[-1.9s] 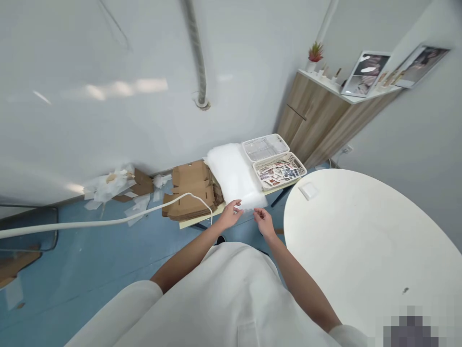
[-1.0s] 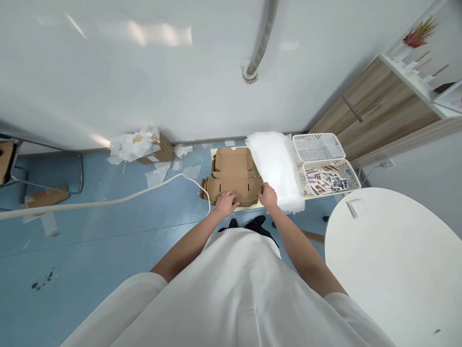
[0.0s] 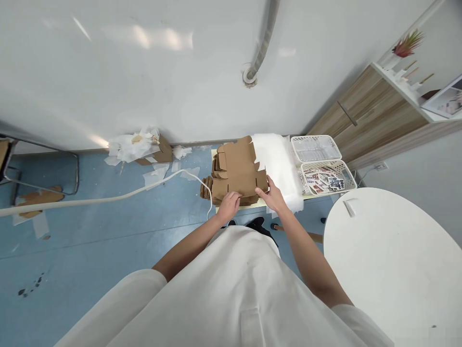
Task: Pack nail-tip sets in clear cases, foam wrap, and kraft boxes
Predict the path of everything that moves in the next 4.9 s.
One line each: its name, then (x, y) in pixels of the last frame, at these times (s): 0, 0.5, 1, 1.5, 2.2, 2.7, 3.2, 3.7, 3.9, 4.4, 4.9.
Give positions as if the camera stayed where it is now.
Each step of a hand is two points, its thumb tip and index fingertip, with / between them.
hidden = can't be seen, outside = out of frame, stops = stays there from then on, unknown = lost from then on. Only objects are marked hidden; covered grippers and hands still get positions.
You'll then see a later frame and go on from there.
kraft mailer box: (240, 173) (259, 185) (309, 198) (381, 268) (379, 277) (381, 275) (373, 273) (372, 271) (373, 271) (371, 272) (361, 268)
left hand: (240, 199)/(244, 198) (238, 198)/(230, 186) (273, 202)/(274, 196) (349, 242)/(352, 236) (354, 246)/(356, 239) (341, 275)/(348, 273) (340, 268)/(344, 269) (346, 265)/(365, 261) (346, 269)/(371, 261) (338, 270)/(366, 266) (327, 247)/(341, 231)
right hand: (258, 189)/(267, 176) (285, 198)/(285, 188) (339, 234)/(339, 221) (402, 318)/(385, 306) (382, 323)/(392, 322) (380, 319)/(395, 327) (404, 299)/(395, 296) (390, 291)/(384, 292) (391, 293)/(383, 291) (368, 292)/(394, 294) (340, 288)/(368, 281)

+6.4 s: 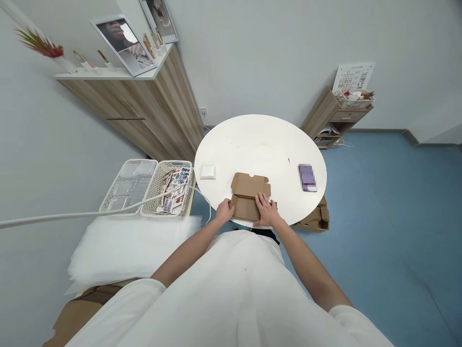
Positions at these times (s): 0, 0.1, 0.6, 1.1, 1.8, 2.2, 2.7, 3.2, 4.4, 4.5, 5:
kraft mailer box: (248, 198) (248, 198) (250, 195) (251, 193) (253, 191) (253, 192) (254, 193) (257, 191) (268, 173) stops
left hand: (233, 208)/(232, 205) (232, 208)/(231, 205) (236, 206)/(234, 201) (242, 217)/(241, 189) (244, 217)/(243, 190) (245, 218)/(243, 191) (247, 219)/(244, 191) (246, 208)/(237, 199) (259, 200)/(249, 188) (258, 201)/(248, 189) (232, 195)/(226, 189)

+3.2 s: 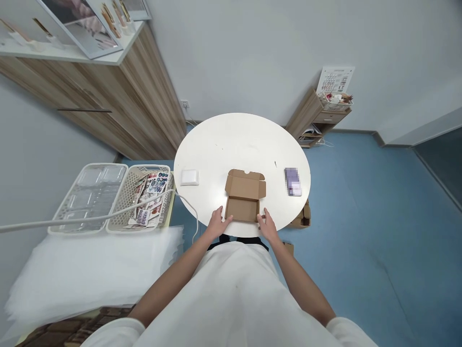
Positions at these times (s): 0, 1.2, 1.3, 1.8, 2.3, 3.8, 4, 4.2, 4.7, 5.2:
kraft mailer box: (244, 198) (255, 177) stops
small white foam-wrapped case: (190, 177) (190, 177) (190, 177) (190, 177) (190, 177) (252, 180) (254, 187) stops
left hand: (232, 216)/(223, 205) (245, 206)/(235, 193) (245, 208)/(235, 194) (218, 202)/(211, 195) (186, 186)/(179, 181) (246, 189)/(244, 179) (252, 194)/(252, 185) (251, 199)/(251, 192) (239, 173)/(235, 173) (235, 169)/(242, 172)
right hand: (260, 215)/(264, 208) (266, 200)/(269, 192) (267, 201)/(270, 192) (250, 202)/(249, 193) (202, 188)/(205, 185) (258, 187)/(257, 179) (261, 194)/(257, 188) (260, 197)/(255, 191) (278, 174)/(276, 174) (280, 169)/(266, 172)

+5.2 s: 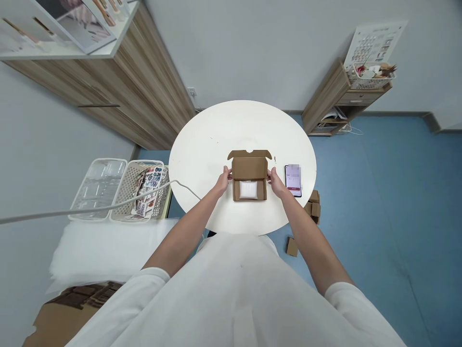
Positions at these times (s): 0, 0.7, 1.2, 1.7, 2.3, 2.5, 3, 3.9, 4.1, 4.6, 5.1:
kraft mailer box: (249, 176) (250, 190) (247, 193) (247, 195) (246, 187) (246, 186) (246, 184) (245, 186) (245, 186) (242, 198) (240, 210)
left hand: (224, 167)/(235, 170) (235, 185)/(234, 185) (234, 196)/(226, 189) (235, 214)/(231, 194) (233, 190)/(231, 180) (232, 188)/(229, 177) (232, 187)/(230, 176) (230, 185)/(230, 180) (230, 185)/(233, 182) (232, 209)/(226, 199) (227, 219)/(219, 206)
right hand: (275, 168)/(260, 170) (267, 187)/(262, 181) (260, 199)/(264, 193) (259, 212)/(260, 197) (264, 183)/(262, 177) (263, 179)/(259, 179) (264, 176)/(262, 186) (261, 182)/(260, 179) (261, 183)/(260, 179) (253, 210)/(257, 197) (251, 229)/(265, 214)

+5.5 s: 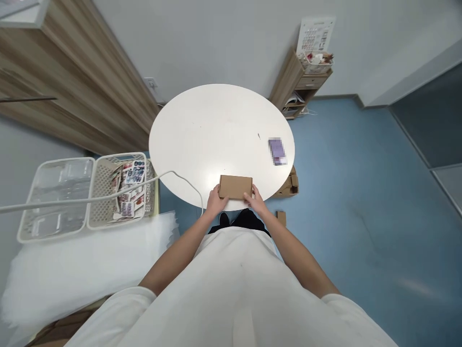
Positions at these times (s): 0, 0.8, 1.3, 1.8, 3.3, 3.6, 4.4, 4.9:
kraft mailer box: (235, 187) (296, 191) (322, 177) (308, 164) hidden hidden hidden hidden
left hand: (228, 197)/(221, 185) (286, 198)/(286, 186) (315, 182)/(313, 171) (293, 192)/(285, 188) (144, 235)/(140, 232) (116, 217)/(117, 216) (83, 209)/(112, 199) (97, 210)/(106, 206)
right hand: (246, 193)/(252, 183) (308, 200)/(310, 199) (333, 188)/(336, 186) (312, 197)/(310, 193) (157, 213)/(157, 210) (130, 204)/(131, 201) (120, 207)/(120, 201) (124, 203)/(125, 197)

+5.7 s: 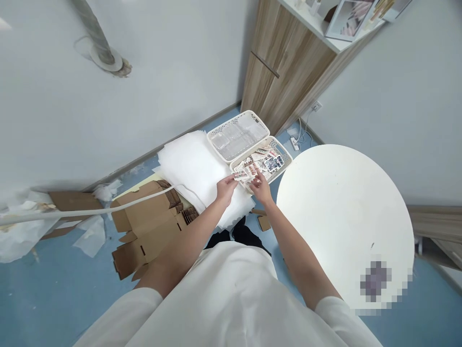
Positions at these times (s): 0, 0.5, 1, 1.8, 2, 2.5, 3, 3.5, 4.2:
white card of nail tips: (244, 174) (290, 216) (331, 244) (334, 239) (335, 235) (323, 222) (301, 210) (285, 203) (288, 198)
left hand: (239, 184)/(238, 176) (287, 214)/(285, 210) (330, 239)/(322, 236) (333, 235)/(325, 233) (332, 224)/(326, 225) (315, 229)/(323, 210) (295, 214)/(301, 200) (280, 209)/(284, 195) (278, 210)/(283, 199)
right hand: (250, 185)/(256, 172) (299, 214)/(294, 209) (347, 249)/(336, 238) (348, 246)/(341, 236) (345, 241)/(339, 231) (331, 224)/(330, 217) (299, 220)/(310, 209) (284, 210)/(292, 201) (280, 213)/(285, 204)

